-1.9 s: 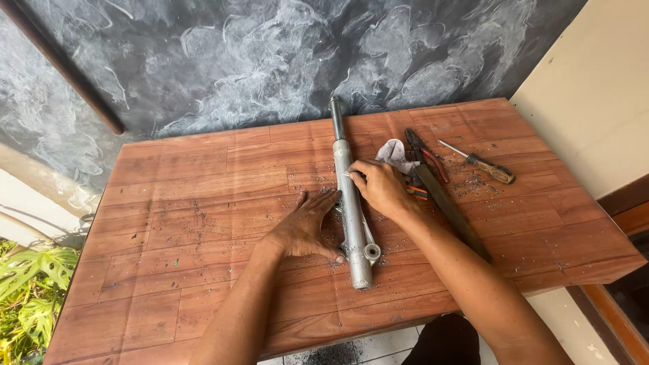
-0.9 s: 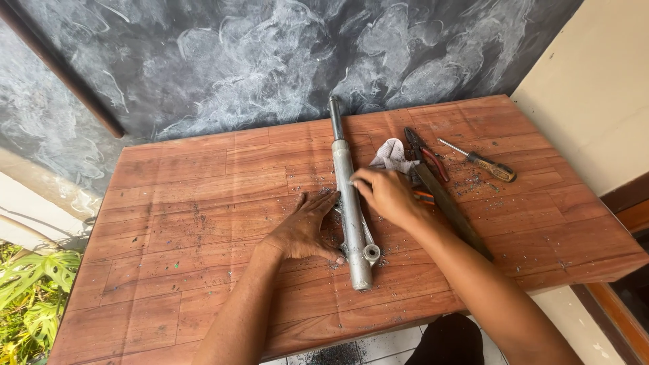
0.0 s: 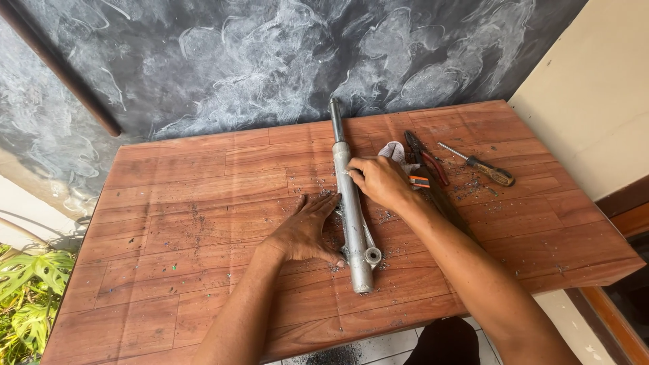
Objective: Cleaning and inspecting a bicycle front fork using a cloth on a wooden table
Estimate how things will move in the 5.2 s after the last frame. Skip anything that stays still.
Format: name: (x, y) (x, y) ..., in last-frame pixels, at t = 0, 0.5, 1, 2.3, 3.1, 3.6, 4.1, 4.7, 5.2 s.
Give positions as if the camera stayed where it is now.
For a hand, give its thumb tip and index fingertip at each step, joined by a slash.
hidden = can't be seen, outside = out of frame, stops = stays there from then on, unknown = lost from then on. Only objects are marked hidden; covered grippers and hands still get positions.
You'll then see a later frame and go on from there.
orange utility knife: (417, 181) (421, 186) (414, 168) (409, 187) (420, 205) (415, 189) (431, 222) (421, 218) (433, 237)
right hand: (358, 170)/(350, 171) (359, 179)/(350, 173) (353, 164)/(347, 158) (355, 165)/(351, 161) (360, 190)/(354, 189) (358, 172)/(355, 171) (367, 215)/(359, 215) (362, 192)/(357, 189) (370, 218)/(364, 217)

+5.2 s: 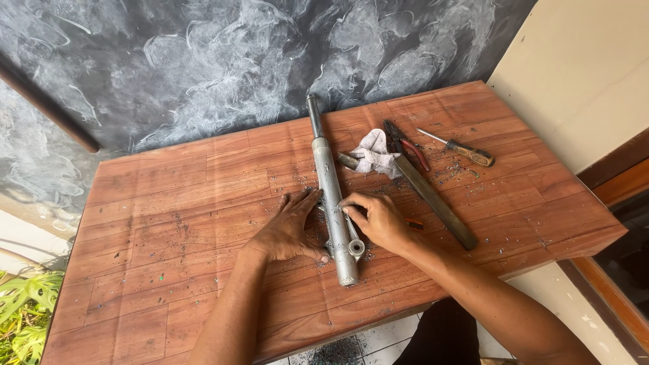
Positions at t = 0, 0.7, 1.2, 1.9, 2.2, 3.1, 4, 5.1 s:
orange utility knife: (413, 224) (402, 207) (416, 221) (400, 196) (413, 214) (408, 208) (389, 169) (418, 212)
right hand: (349, 211)/(343, 210) (339, 196)/(334, 193) (350, 218)/(343, 219) (337, 188)/(333, 186) (346, 208)/(341, 209) (343, 200)/(338, 202) (333, 157)/(329, 155) (349, 215)/(338, 211)

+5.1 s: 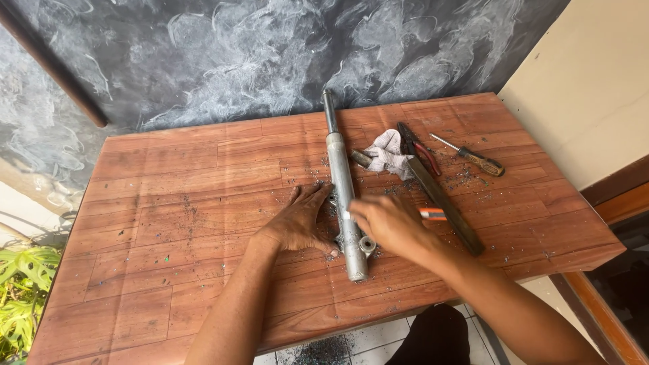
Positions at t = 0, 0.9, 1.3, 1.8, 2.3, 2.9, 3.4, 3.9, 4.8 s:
silver metal fork leg: (343, 189) (344, 190) (344, 187) (347, 189) (357, 187) (363, 184) stops
orange utility knife: (430, 214) (440, 230) (435, 230) (448, 242) (465, 266) (471, 242) (468, 236) (479, 244) (489, 259)
left hand: (346, 259)/(329, 186) (346, 257)/(329, 186) (345, 256)/(330, 184) (346, 266)/(335, 188) (357, 247)/(353, 192) (368, 241)/(368, 200) (370, 238)/(367, 199) (369, 237)/(374, 206) (376, 238)/(383, 213)
right hand: (361, 212)/(350, 207) (363, 237)/(356, 235) (360, 229)/(352, 224) (369, 244)/(360, 238) (393, 242)/(386, 238) (394, 232)/(387, 232) (394, 222)/(386, 219) (397, 234)/(388, 234) (406, 251)/(394, 249)

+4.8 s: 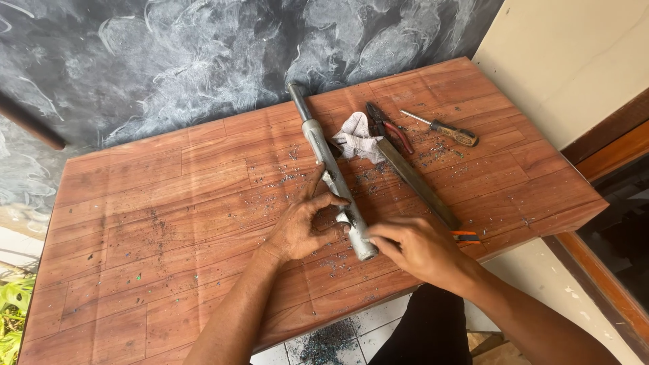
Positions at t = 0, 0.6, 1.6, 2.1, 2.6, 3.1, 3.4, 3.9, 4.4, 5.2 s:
orange utility knife: (462, 237) (448, 233) (471, 247) (448, 237) (451, 247) (459, 257) (452, 245) (464, 251) (442, 246) (444, 250)
right hand: (379, 239)/(367, 238) (372, 224)/(361, 220) (386, 257)/(375, 250) (371, 228)/(362, 225) (375, 236)/(367, 235) (378, 252)/(372, 252) (377, 235)/(367, 233) (382, 252)/(374, 253) (370, 229)/(362, 227) (373, 236)/(366, 233)

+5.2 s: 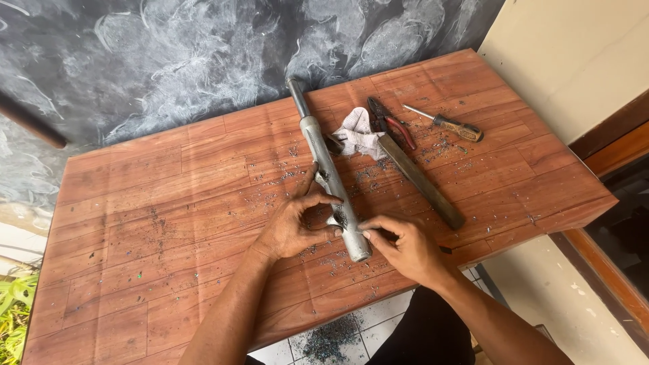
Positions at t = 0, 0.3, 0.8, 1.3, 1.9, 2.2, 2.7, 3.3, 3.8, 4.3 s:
orange utility knife: (444, 249) (461, 264) (440, 230) (441, 236) (443, 240) (443, 240) (452, 243) (450, 242) (448, 220) (445, 215)
right hand: (372, 234)/(365, 232) (385, 258)/(378, 257) (365, 226)/(358, 225) (369, 227)/(360, 227) (367, 224)/(360, 220) (367, 224)/(358, 220) (369, 230)/(359, 229) (370, 232)/(362, 233) (369, 226)/(361, 224) (366, 216)/(354, 213)

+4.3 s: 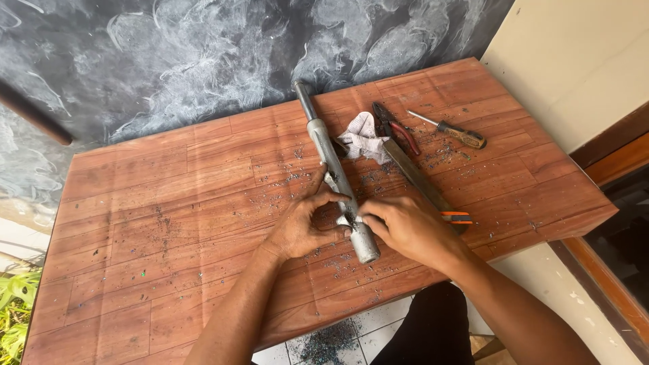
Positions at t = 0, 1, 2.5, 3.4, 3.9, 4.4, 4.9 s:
orange utility knife: (454, 217) (432, 208) (444, 217) (383, 199) (409, 216) stops
white cloth: (363, 139) (363, 139) (363, 139) (363, 139) (359, 128) (346, 157) (314, 145)
left hand: (350, 231)/(353, 195) (346, 231)/(334, 176) (345, 235)/(333, 173) (345, 233)/(326, 170) (347, 235)/(327, 170) (347, 236)/(323, 173) (339, 236)/(317, 172)
right hand: (373, 217)/(361, 214) (362, 192)/(354, 189) (370, 216)/(356, 206) (386, 201)/(378, 192) (372, 127)/(363, 118) (365, 157)/(354, 151) (324, 141)/(315, 143)

